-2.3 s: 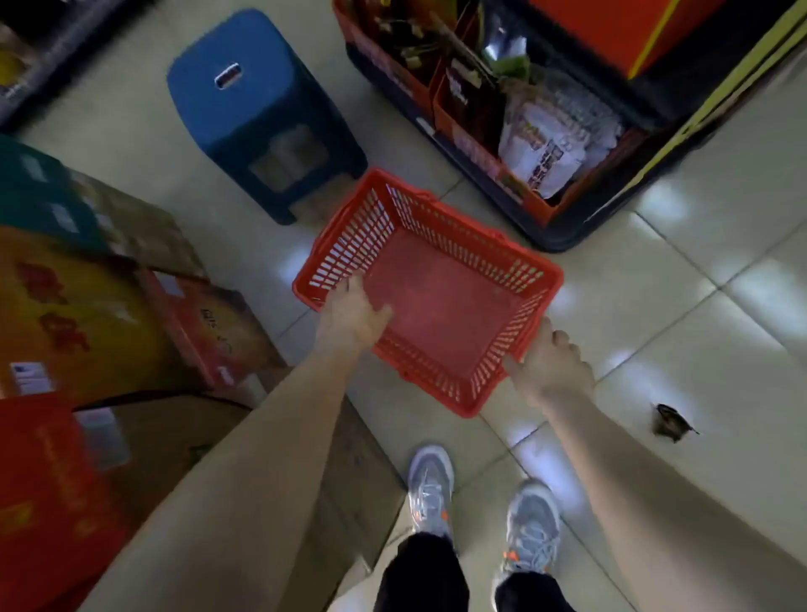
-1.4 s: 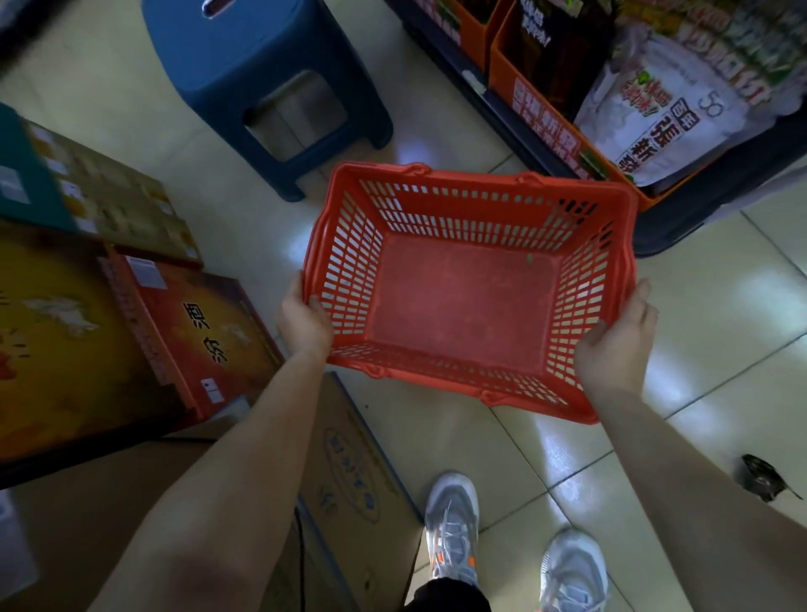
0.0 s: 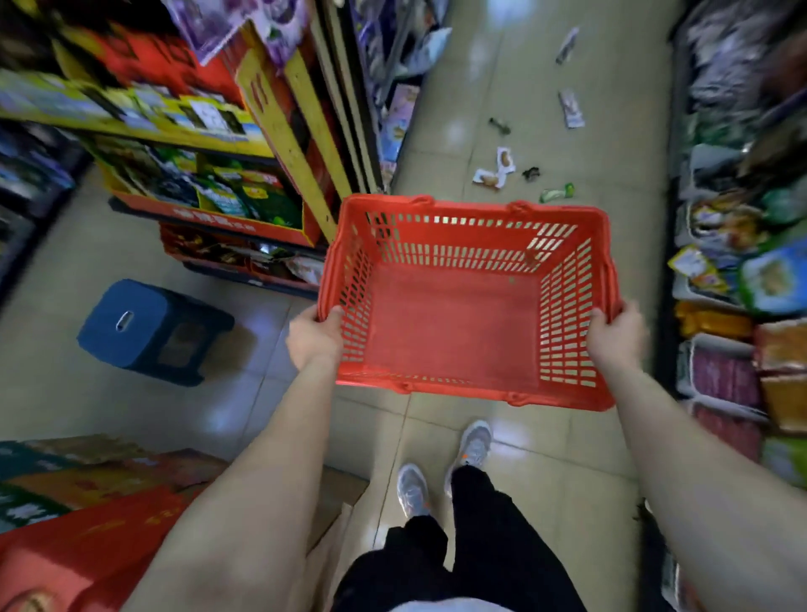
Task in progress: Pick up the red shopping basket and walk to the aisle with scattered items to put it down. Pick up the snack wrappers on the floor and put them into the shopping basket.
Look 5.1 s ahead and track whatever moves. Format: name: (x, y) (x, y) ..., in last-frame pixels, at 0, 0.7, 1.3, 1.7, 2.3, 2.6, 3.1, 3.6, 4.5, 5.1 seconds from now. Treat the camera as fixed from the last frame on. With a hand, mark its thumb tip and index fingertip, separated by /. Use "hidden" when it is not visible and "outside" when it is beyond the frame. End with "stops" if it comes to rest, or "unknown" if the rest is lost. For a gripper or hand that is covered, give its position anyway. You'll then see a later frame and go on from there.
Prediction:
red shopping basket: (467, 303) (596, 198) (604, 70) (595, 22) (539, 1) (525, 22) (495, 68) (487, 87) stops
left hand: (337, 306)/(335, 314) (496, 153)/(484, 165) outside outside outside outside (471, 27)/(467, 37) (466, 51)/(461, 57) outside (592, 11)/(562, 17)
right hand: (597, 311)/(608, 307) outside (784, 21)/(791, 27) outside outside outside outside (548, 19)/(548, 19) outside (629, 8)/(627, 3)

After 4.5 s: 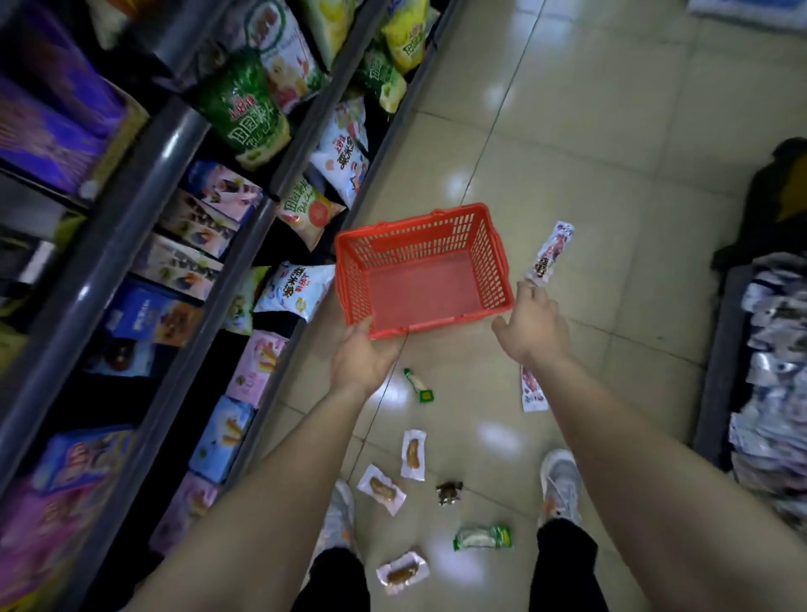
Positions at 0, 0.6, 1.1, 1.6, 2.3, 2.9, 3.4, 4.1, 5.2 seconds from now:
small dark brown snack packet: outside outside outside outside outside (397, 490) (403, 502) (408, 502) (432, 494)
white and orange sausage packet: (402, 573) (402, 573) (402, 573) (402, 573) (419, 566) (461, 536) (441, 494) (429, 485) (487, 474)
white and orange sausage packet: (382, 490) (382, 490) (382, 490) (382, 490) (382, 490) (370, 481) (371, 493) (396, 522) (420, 519)
green snack packet: (483, 538) (483, 538) (483, 538) (483, 538) (483, 538) (465, 527) (441, 486) (456, 519) (513, 544)
left hand: (400, 344)/(383, 320) (462, 595)/(409, 543) outside outside outside/(397, 608) (400, 509)/(394, 495) (409, 520)/(396, 503) (409, 524)/(398, 510) (433, 526)/(418, 509)
right hand: (499, 319)/(520, 293) (563, 576)/(572, 514) outside outside/(427, 591) (429, 585)/(430, 568) (466, 555)/(466, 523) (447, 520)/(447, 492) (424, 517)/(429, 485) (478, 525)/(501, 469)

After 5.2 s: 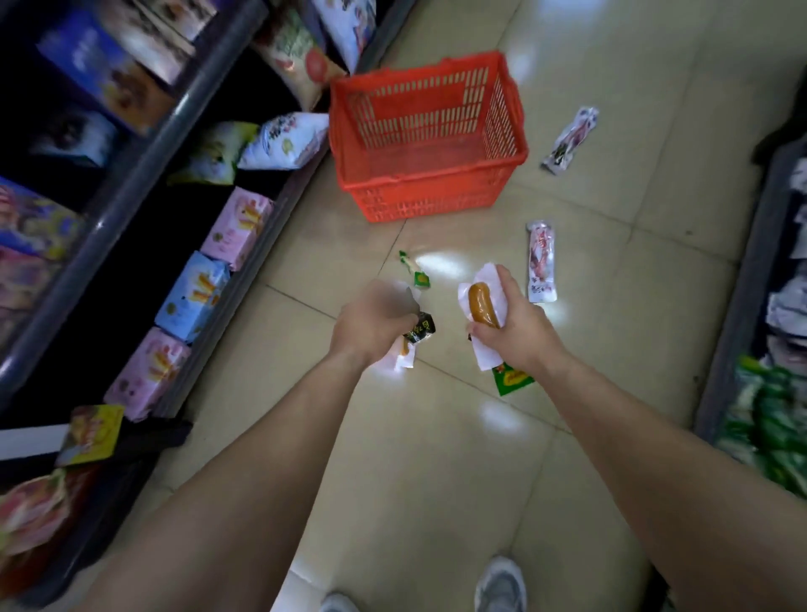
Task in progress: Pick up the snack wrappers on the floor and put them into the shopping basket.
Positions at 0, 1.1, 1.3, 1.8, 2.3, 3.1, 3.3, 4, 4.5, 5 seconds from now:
small dark brown snack packet: (419, 328) (407, 157) (413, 166) (421, 152) stops
white and orange sausage packet: (484, 309) (461, 142) (456, 147) (435, 152) stops
white and orange sausage packet: (402, 351) (394, 168) (396, 158) (410, 174) stops
white and orange sausage packet: (403, 339) (403, 339) (403, 339) (403, 339) (403, 339) (403, 340) (395, 333) (465, 248) (486, 251) (587, 180)
green snack packet: (509, 374) (474, 187) (467, 184) (455, 166) stops
green snack packet: (414, 269) (414, 269) (414, 269) (414, 269) (414, 269) (404, 261) (401, 259) (540, 247) (537, 254) (634, 193)
long white and red snack packet: (541, 261) (541, 261) (541, 261) (541, 261) (541, 261) (541, 261) (541, 261) (539, 258) (537, 263) (638, 204)
left hand: (415, 317)/(399, 300) (408, 112)/(396, 107) (415, 125)/(400, 111) (436, 123)/(414, 116) (410, 232)/(390, 215) (409, 324)/(392, 319) (399, 322)/(390, 317) (474, 237)/(468, 229) (495, 244)/(488, 237) (597, 176)/(595, 162)
right hand: (470, 322)/(502, 264) (445, 113)/(472, 84) (443, 114)/(461, 105) (478, 117)/(482, 120) (467, 213)/(473, 196) (403, 273)/(407, 256) (409, 264)/(406, 256) (534, 256)/(549, 245) (531, 270)/(547, 255) (623, 204)/(646, 180)

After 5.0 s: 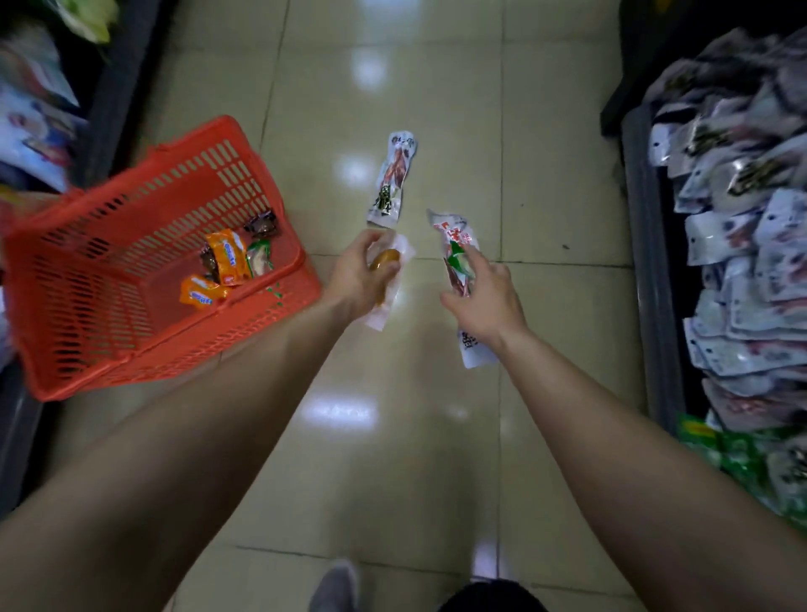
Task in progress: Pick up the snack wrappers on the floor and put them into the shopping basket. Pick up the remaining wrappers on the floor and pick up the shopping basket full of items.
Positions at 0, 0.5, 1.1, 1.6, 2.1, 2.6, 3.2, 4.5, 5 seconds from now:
white and orange sausage packet: (386, 271) (382, 189) (398, 201) (419, 221) (408, 196) (252, 247) (146, 281) hidden hidden
green snack packet: (459, 262) (469, 196) (459, 200) (460, 194) (465, 170) (324, 190) (198, 222) hidden hidden
long white and red snack packet: (464, 288) (466, 208) (459, 209) (461, 207) (467, 181) (324, 197) (169, 236) hidden hidden
long white snack packet with black lettering: (392, 178) (392, 178) (400, 166) (424, 186) (415, 155) (256, 204) (142, 264) (167, 291) (167, 291)
left hand: (396, 263)/(390, 241) (400, 182)/(376, 162) (406, 190)/(391, 183) (430, 201)/(414, 179) (419, 161)/(398, 131) (226, 176)/(189, 158) (25, 226)/(19, 242) outside unknown
right hand: (447, 291)/(466, 241) (450, 204)/(474, 170) (448, 204)/(466, 176) (445, 194)/(467, 173) (450, 160)/(469, 141) (266, 160)/(291, 130) (81, 200)/(115, 172) outside unknown

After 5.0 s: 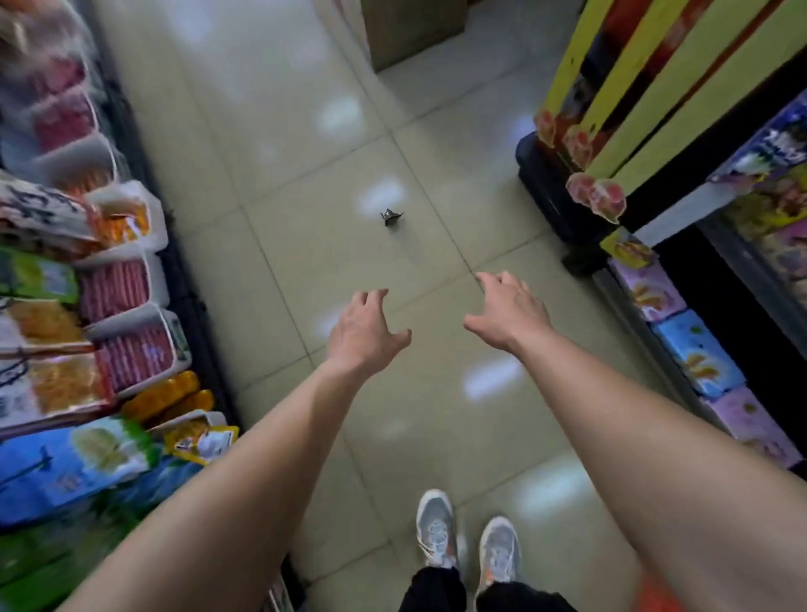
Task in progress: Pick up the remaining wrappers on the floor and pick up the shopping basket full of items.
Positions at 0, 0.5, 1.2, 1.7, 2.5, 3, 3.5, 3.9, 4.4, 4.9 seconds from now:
red shopping basket: (656, 596) (656, 596) (656, 596) (656, 596) (656, 596) (656, 596) (656, 596) (656, 596) (656, 596) outside
small dark brown snack packet: (391, 217) (391, 217) (380, 214) (405, 194) (569, 286) outside outside outside outside outside
left hand: (408, 328)/(382, 287) (372, 195)/(352, 177) (352, 214)/(340, 204) (364, 199)/(356, 190) (520, 238)/(529, 220) (668, 521)/(687, 495) outside outside outside (744, 609)/(784, 582)
right hand: (468, 317)/(482, 279) (418, 194)/(424, 173) (383, 222)/(384, 214) (397, 190)/(400, 192) (560, 270)/(568, 272) outside outside outside outside outside

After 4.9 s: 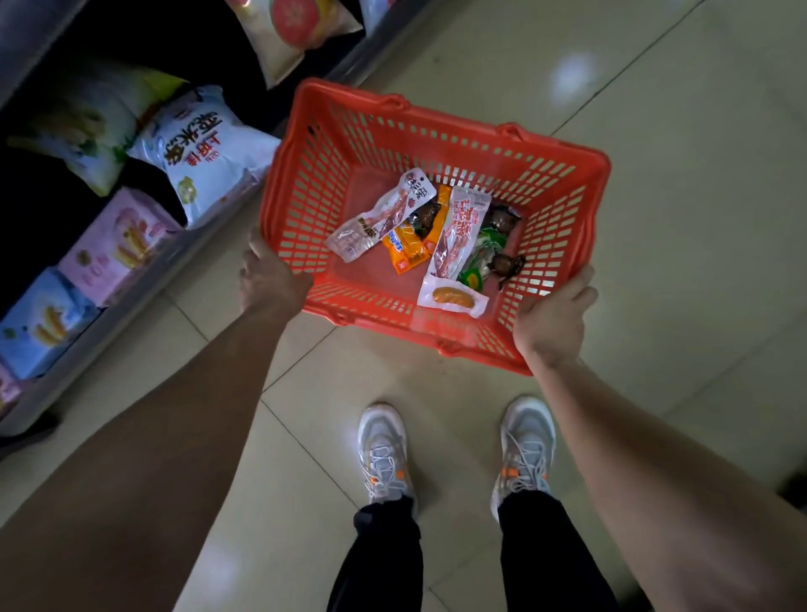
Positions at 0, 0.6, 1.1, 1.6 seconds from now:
red shopping basket: (432, 227) (435, 228) (401, 204) (385, 171)
left hand: (308, 276)/(254, 236) (285, 243)/(264, 216) (287, 282)/(255, 274) (306, 263)/(266, 263)
right hand: (532, 292)/(590, 268) (576, 263)/(610, 237) (534, 167)/(557, 122) (492, 83)/(513, 20)

